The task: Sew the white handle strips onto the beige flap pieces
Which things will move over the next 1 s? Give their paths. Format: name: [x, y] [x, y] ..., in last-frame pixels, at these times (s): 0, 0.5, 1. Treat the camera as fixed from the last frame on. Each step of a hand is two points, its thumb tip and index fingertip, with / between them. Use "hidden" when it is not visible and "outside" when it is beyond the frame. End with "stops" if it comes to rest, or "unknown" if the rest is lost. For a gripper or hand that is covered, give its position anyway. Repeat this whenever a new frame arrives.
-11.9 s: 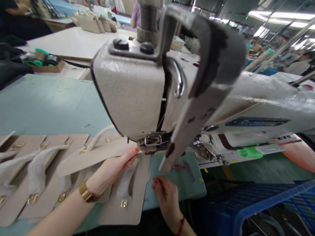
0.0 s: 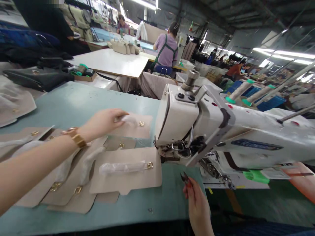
pink thread snips: [187, 182] [142, 152] [181, 181]
right hand: [188, 184]/[184, 179] [143, 158]/[146, 160] [183, 184]/[180, 178]

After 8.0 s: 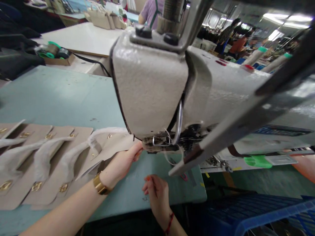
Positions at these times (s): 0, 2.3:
beige flap with white handle strip: [109, 149] [129, 192]
right hand: [150, 177]/[143, 183] [144, 159]/[146, 173]

